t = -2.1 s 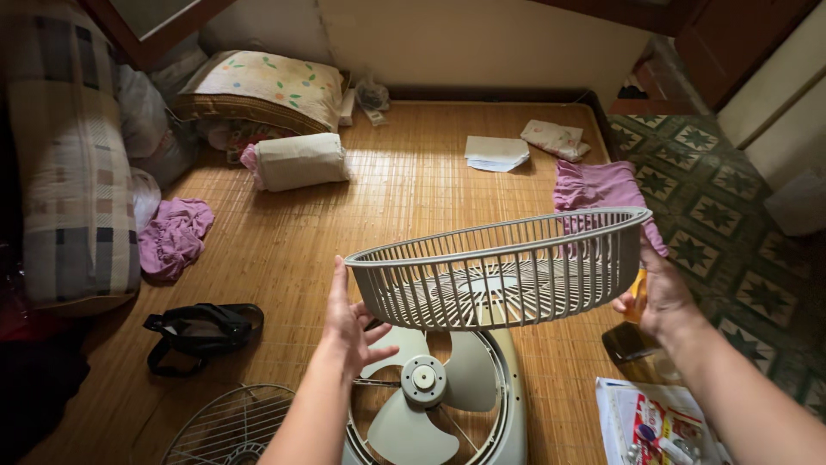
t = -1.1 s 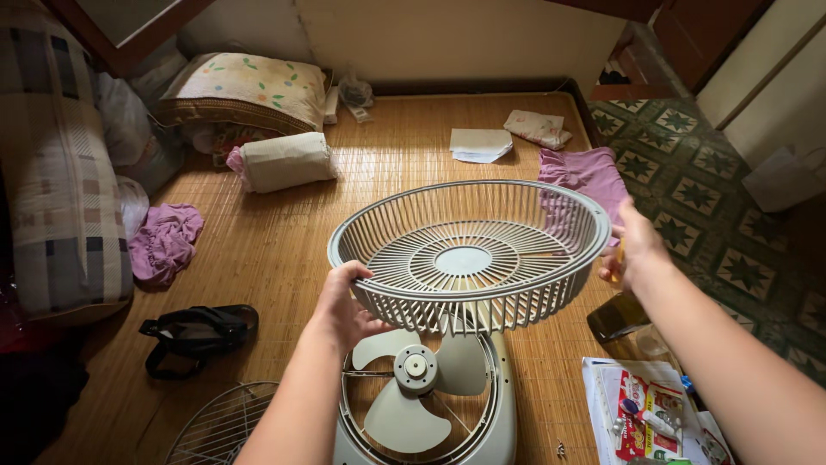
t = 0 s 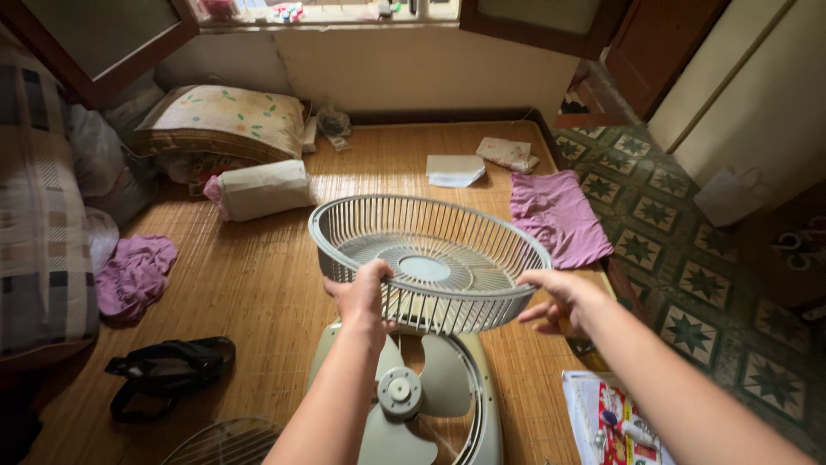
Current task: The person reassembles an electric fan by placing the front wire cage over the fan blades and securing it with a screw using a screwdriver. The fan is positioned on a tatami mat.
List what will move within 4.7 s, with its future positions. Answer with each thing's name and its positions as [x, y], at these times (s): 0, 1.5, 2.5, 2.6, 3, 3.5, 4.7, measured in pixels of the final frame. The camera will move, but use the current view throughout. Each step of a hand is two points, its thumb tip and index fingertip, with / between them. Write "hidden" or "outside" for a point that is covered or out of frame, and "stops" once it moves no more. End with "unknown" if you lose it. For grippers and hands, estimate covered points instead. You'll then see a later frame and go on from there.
gray plastic fan cage: [426, 265] [476, 267] [492, 256] [492, 255] [497, 253] [501, 251] [508, 270]
yellow-handled screwdriver: [563, 316] [554, 353] [547, 329] [543, 327] [543, 324] [541, 317] [548, 345]
left hand: [387, 273]/[325, 274] [474, 251]/[409, 240] [495, 257]/[469, 253] [493, 257]/[471, 252] [492, 263]/[483, 258] [492, 260]/[471, 255] [487, 276]/[470, 287]
right hand: [520, 286]/[530, 288] [538, 326]/[531, 329] [534, 302]/[533, 306] [533, 302]/[532, 307] [534, 300]/[533, 305] [535, 295]/[537, 299] [539, 322]/[543, 326]

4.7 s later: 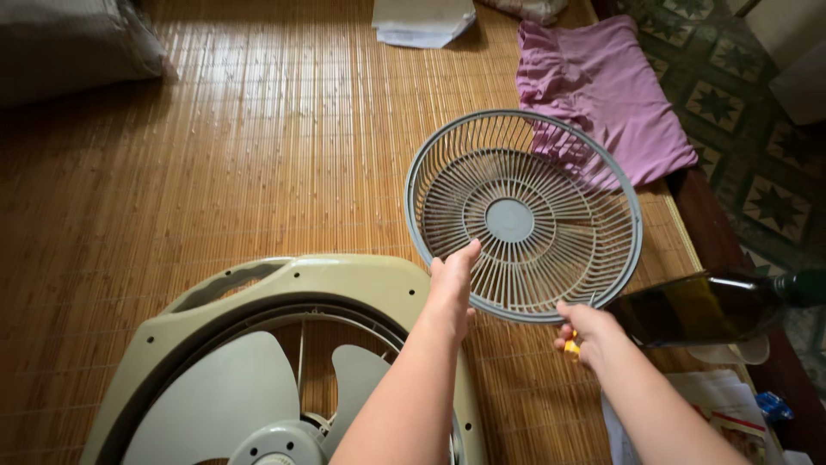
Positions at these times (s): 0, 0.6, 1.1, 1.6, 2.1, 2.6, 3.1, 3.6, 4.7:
gray plastic fan cage: [514, 218] [527, 200] stops
yellow-handled screwdriver: [572, 345] [607, 340] [686, 359] hidden hidden hidden hidden hidden hidden
left hand: [477, 241]/[439, 255] [417, 232]/[414, 257] [248, 232]/[307, 259] unknown
right hand: [558, 303]/[564, 312] [584, 305]/[582, 308] [658, 312]/[636, 312] unknown

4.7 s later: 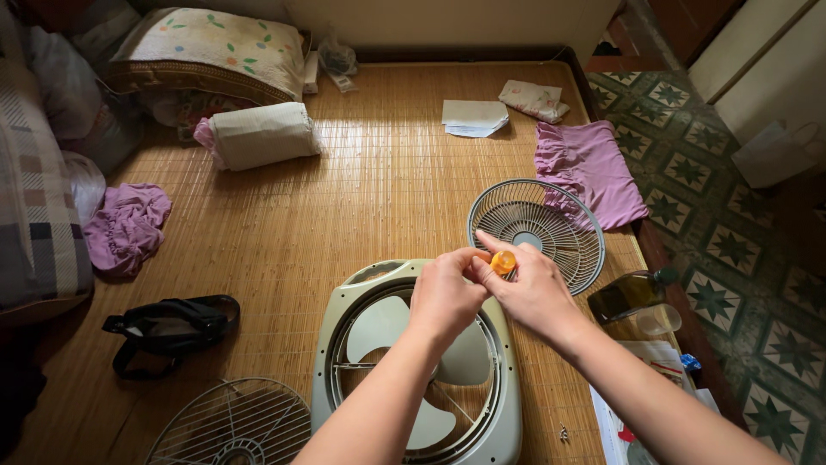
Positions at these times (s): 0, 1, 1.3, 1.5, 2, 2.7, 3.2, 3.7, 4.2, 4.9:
yellow-handled screwdriver: [502, 262] [517, 275] [545, 295] [561, 314] [584, 353] [564, 394] [563, 410] [556, 408] stops
left hand: [482, 283]/[485, 258] [506, 274]/[508, 243] [504, 266]/[495, 258] [498, 263]/[491, 266] [494, 297]/[494, 309] [504, 325]/[504, 334] [502, 322]/[503, 330] [498, 316]/[499, 323] [497, 306]/[494, 313] [451, 269]/[457, 286]
right hand: [479, 268]/[482, 234] [518, 265]/[504, 267] [543, 294]/[540, 296] [557, 313]/[558, 317] [578, 358]/[589, 355] [559, 397]/[571, 397] [558, 412]/[570, 411] [549, 409]/[562, 410] [560, 355]/[568, 363] [543, 294]/[542, 306]

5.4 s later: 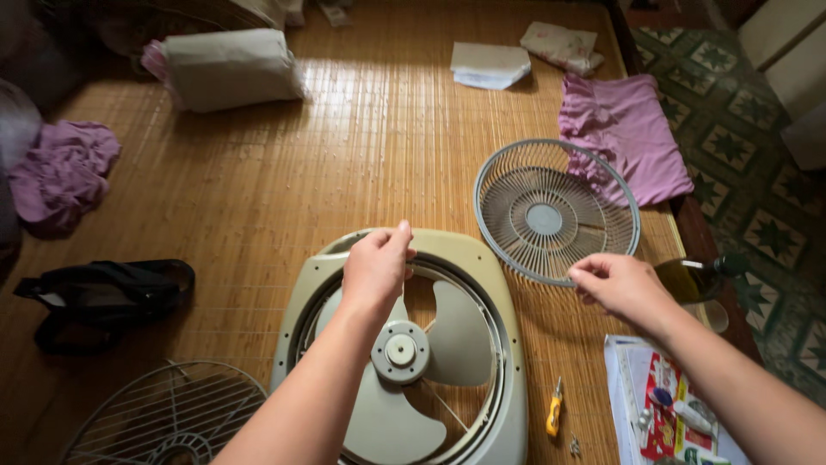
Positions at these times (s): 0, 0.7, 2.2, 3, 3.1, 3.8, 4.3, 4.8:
gray plastic fan cage: [549, 216] [549, 216] [549, 216] [549, 216] [549, 216] [555, 220] [554, 210] [560, 175]
left hand: [406, 226]/[411, 242] [355, 234]/[364, 276] [411, 247]/[419, 261] [451, 240]/[460, 250] [454, 244]/[464, 256] [469, 249]/[478, 260] [484, 239]/[489, 250] [496, 233]/[502, 246]
right hand: [575, 273]/[572, 278] [593, 262]/[616, 290] [614, 266]/[615, 261] [559, 298]/[558, 265] [557, 297]/[557, 264] [562, 282]/[562, 283] [559, 251]/[565, 252] [566, 222]/[583, 221]

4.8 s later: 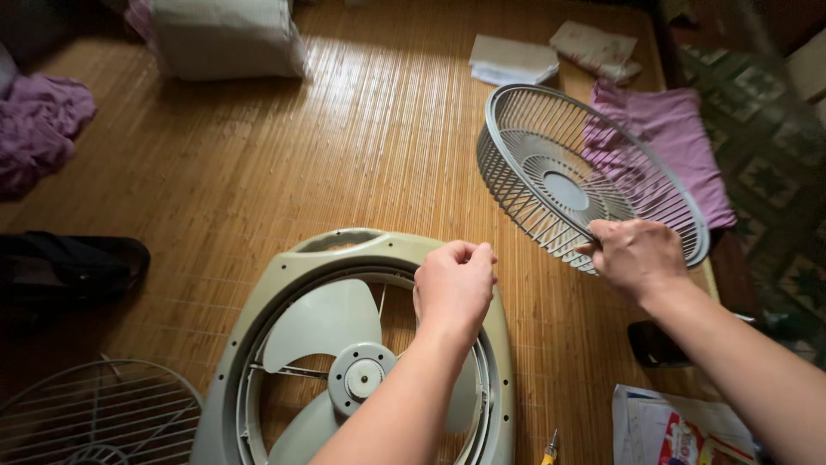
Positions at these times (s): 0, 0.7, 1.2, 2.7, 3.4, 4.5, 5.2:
gray plastic fan cage: [577, 186] [615, 112] [696, 90] hidden hidden hidden hidden
left hand: [487, 248]/[493, 267] [514, 130]/[475, 168] [660, 15]/[498, 109] unknown
right hand: [578, 243]/[600, 245] [642, 187]/[660, 173] [783, 129]/[779, 158] unknown

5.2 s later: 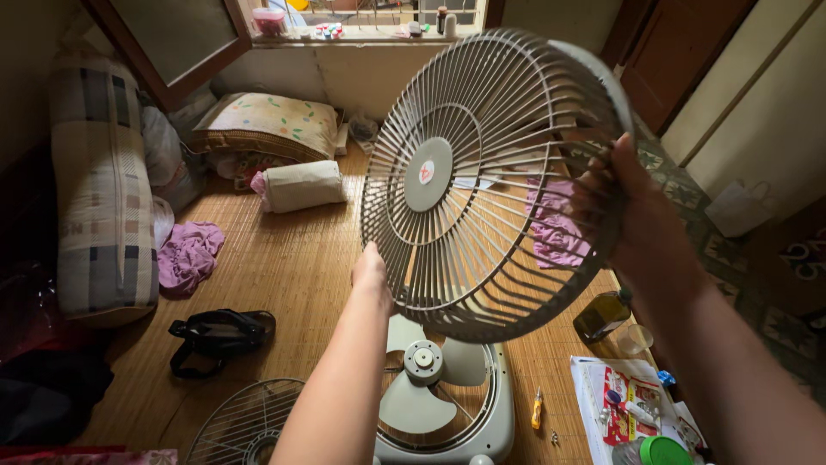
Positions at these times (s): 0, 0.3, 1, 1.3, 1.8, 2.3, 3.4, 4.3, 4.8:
gray plastic fan cage: [480, 183] [483, 177] [482, 172] [474, 177] [461, 218] [467, 225] [472, 257] [474, 271] [480, 265]
left hand: [372, 239]/[391, 247] [376, 233]/[383, 251] [364, 211]/[387, 226] [361, 212]/[384, 221] [360, 226]/[362, 233] [366, 215]/[361, 219] [376, 212]/[367, 205] [382, 211]/[359, 201] [387, 205]/[361, 195]
right hand: [631, 134]/[608, 172] [645, 142]/[619, 181] [657, 148]/[624, 175] [640, 163]/[597, 168] [617, 189]/[581, 234] [591, 213]/[579, 238] [580, 245]/[560, 270] [573, 269]/[554, 280] [580, 262]/[557, 272]

